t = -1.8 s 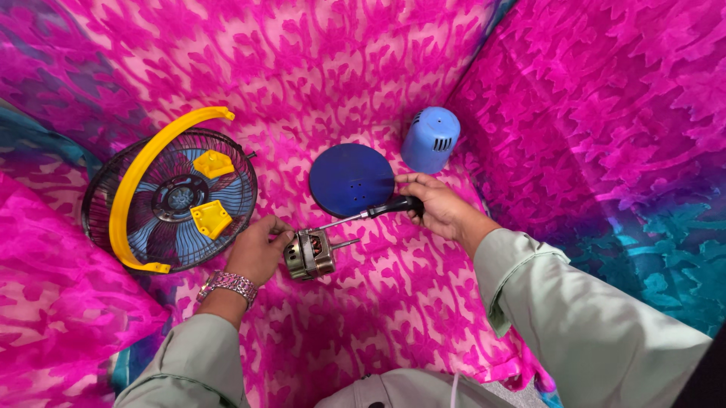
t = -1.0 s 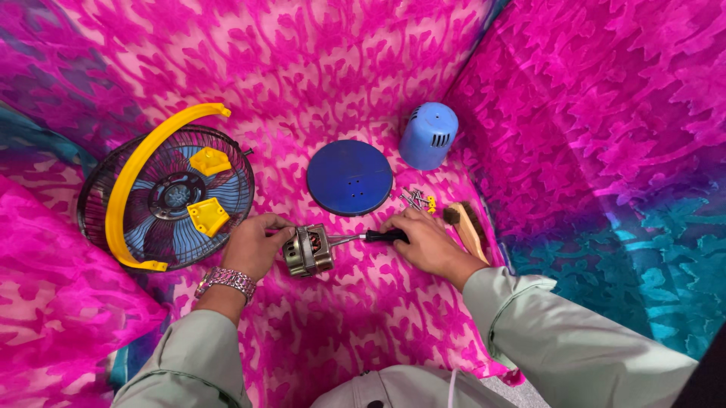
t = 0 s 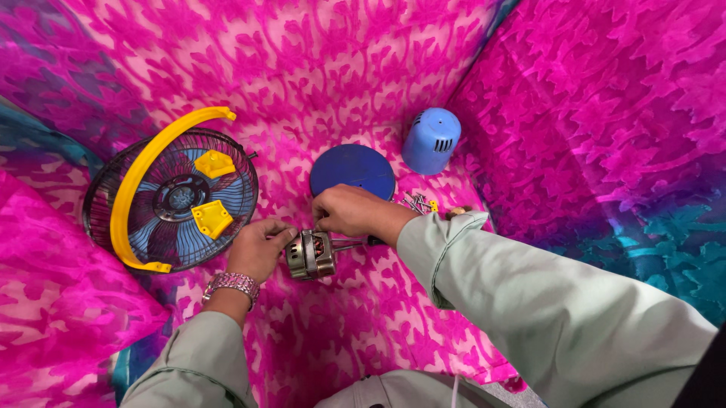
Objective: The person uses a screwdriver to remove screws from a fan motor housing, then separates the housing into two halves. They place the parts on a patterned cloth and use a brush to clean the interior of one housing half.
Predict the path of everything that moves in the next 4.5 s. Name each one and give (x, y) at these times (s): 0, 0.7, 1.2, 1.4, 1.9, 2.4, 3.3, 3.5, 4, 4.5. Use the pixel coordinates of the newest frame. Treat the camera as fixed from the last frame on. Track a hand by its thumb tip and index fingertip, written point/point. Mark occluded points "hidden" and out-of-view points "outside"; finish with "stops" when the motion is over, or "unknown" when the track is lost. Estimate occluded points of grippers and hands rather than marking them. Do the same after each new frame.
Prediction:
black-handled screwdriver: (372, 240) (372, 240) (372, 240) (372, 240) (372, 240) (372, 240) (373, 240) (381, 231) (407, 214) (401, 214)
slotted metal front motor housing half: (322, 253) (322, 241) (313, 247) (313, 252) (326, 257) (313, 267) (318, 269) (319, 270) (318, 270) (312, 268)
metal rear motor housing half: (296, 257) (296, 250) (296, 244) (295, 247) (319, 283) (313, 292) hidden hidden (323, 291) hidden
copper-wound motor stator: (310, 254) (305, 249) (302, 245) (302, 249) (322, 278) hidden hidden hidden hidden hidden
cylindrical metal rotor with shaft: (336, 248) (328, 247) (322, 246) (323, 250) (332, 253) (312, 266) stops
small metal screw: (316, 227) (419, 200) hidden hidden hidden hidden hidden hidden hidden hidden
left hand: (293, 233)/(290, 231) (349, 250)/(304, 208) (318, 257)/(293, 229) (320, 259)/(294, 229) (324, 260)/(311, 237) (312, 270)/(303, 248) (330, 303)/(309, 226) (329, 303)/(315, 233) (322, 310)/(318, 227) (320, 307)/(287, 220)
right hand: (322, 227)/(321, 221) (426, 207)/(428, 201) (337, 232)/(332, 223) (326, 231)/(323, 223) (385, 197)/(388, 194) (402, 204)/(404, 195) (381, 253)/(372, 233) (385, 243)/(383, 225) (402, 220)/(414, 198) (333, 247)/(324, 247)

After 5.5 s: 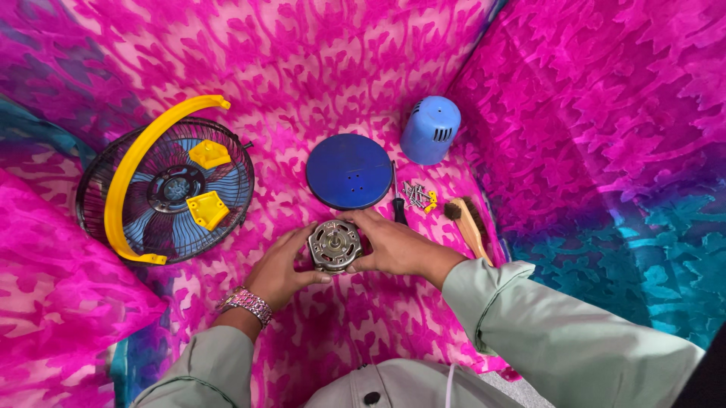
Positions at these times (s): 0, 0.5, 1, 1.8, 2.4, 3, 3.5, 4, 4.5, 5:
slotted metal front motor housing half: (335, 243) (334, 240) (335, 232) (331, 205) (302, 196) (288, 204) stops
left hand: (328, 280)/(312, 223) (324, 271)/(313, 221) (324, 264)/(313, 210) (315, 237)/(301, 187) (310, 245)/(302, 224) (323, 273)/(310, 228) (336, 269)/(319, 223) (341, 271)/(329, 225) stops
right hand: (353, 273)/(339, 215) (350, 271)/(339, 214) (353, 266)/(341, 206) (348, 240)/(339, 176) (317, 218)/(315, 174) (310, 190)/(307, 163) (344, 255)/(340, 229) (352, 245)/(343, 234) (347, 257)/(342, 227) (345, 252)/(334, 234)

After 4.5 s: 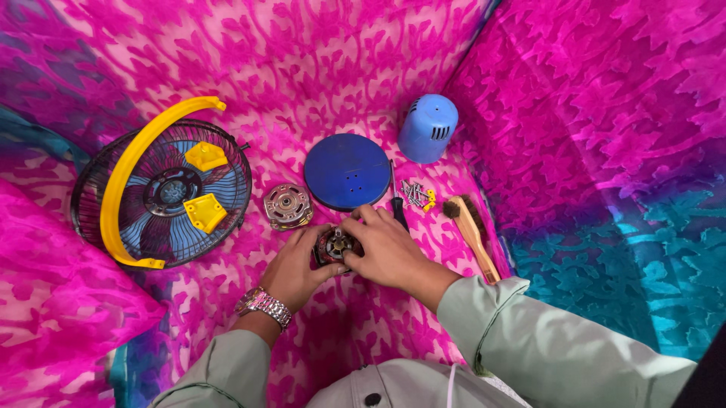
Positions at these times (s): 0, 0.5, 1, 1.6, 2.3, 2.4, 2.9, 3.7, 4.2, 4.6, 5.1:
small brass star-shaped retaining washer: (338, 245) (339, 241) (339, 240) (339, 232) (323, 214) (325, 216) (325, 218) stops
left hand: (343, 269)/(329, 227) (343, 268)/(324, 229) (342, 271)/(330, 227) (344, 270)/(332, 225) (343, 271)/(333, 224) (343, 272)/(333, 224) (343, 280)/(319, 214) (338, 279)/(318, 228) (340, 277)/(323, 225) (337, 276)/(319, 224) (339, 274)/(321, 218)
right hand: (348, 257)/(342, 228) (346, 253)/(334, 235) (345, 257)/(338, 233) (342, 250)/(348, 230) (326, 220)/(324, 207) (327, 224)/(324, 214) (340, 206)/(336, 199) (357, 271)/(344, 224) (360, 273)/(346, 220) stops

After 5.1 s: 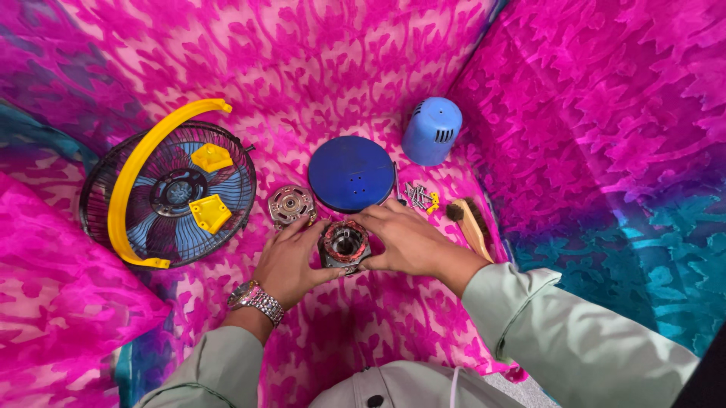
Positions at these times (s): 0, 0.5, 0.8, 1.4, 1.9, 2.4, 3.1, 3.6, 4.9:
copper-wound motor stator: (345, 243) (340, 211) (315, 221) (270, 241) (278, 249) (273, 256) stops
cylindrical metal rotor with shaft: (346, 244) (346, 244) (346, 244) (346, 244) (346, 244) (343, 249) (341, 248) (342, 245) (334, 232)
left hand: (342, 275)/(323, 219) (324, 224)/(329, 198) (292, 189)/(310, 208) (252, 246)/(253, 237) (265, 271)/(263, 233) (249, 260)/(234, 234) (341, 287)/(332, 224) (342, 287)/(337, 223) (353, 245)/(326, 222)
right hand: (366, 271)/(350, 217) (350, 231)/(345, 174) (325, 197)/(340, 218) (343, 238)/(346, 212) (358, 269)/(353, 235) (352, 271)/(339, 229) (351, 265)/(344, 238) (348, 265)/(346, 235) (349, 194)/(341, 201)

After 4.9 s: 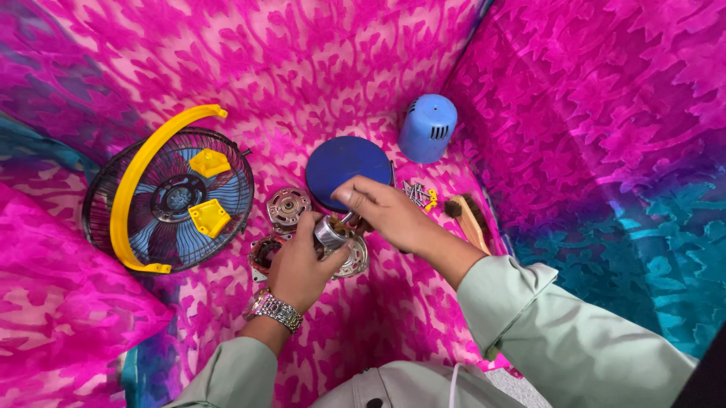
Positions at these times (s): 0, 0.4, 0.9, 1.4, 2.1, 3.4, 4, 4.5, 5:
cylindrical metal rotor with shaft: (330, 232) (328, 230) (322, 225) (313, 216) (316, 228) (277, 235) (249, 237) (270, 235) (321, 250)
small brass star-shaped retaining washer: (339, 227) (340, 222) (330, 216) (323, 209) (328, 221) (377, 201) (401, 214) hidden hidden
left hand: (350, 245)/(323, 223) (349, 243)/(323, 220) (344, 236)/(321, 221) (334, 234)/(314, 217) (332, 249)/(313, 221) (299, 250)/(278, 239) (278, 237)/(260, 237) (294, 236)/(283, 242) (332, 270)/(313, 234)
right hand: (344, 195)/(337, 202) (339, 205)/(351, 217) (339, 212)/(351, 215) (334, 236)/(354, 226) (335, 242)/(331, 220) (379, 206)/(374, 199) (394, 225)/(394, 214) (364, 211)/(356, 197) (341, 234)/(334, 242)

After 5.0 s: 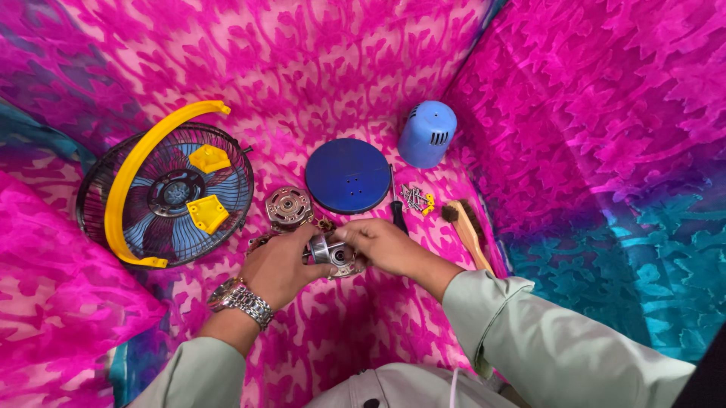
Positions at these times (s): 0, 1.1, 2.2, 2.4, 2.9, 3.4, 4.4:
metal rear motor housing half: (344, 258) (344, 258) (344, 258) (344, 258) (344, 258) (340, 258) (299, 238)
cylindrical metal rotor with shaft: (321, 249) (259, 242) (235, 271) stops
wooden brush with dark bristles: (467, 233) (467, 233) (467, 233) (467, 233) (467, 233) (472, 245) (335, 226)
left hand: (332, 269)/(314, 233) (280, 238)/(274, 242) (243, 261)/(226, 264) (242, 268)/(223, 261) (324, 291)/(315, 271) (325, 282)/(331, 277) (270, 222)/(291, 210)
right hand: (341, 234)/(334, 242) (349, 216)/(349, 213) (412, 209)/(411, 208) (428, 209)/(429, 206) (453, 240)/(487, 220) (464, 248)/(480, 234) (348, 234)/(342, 202)

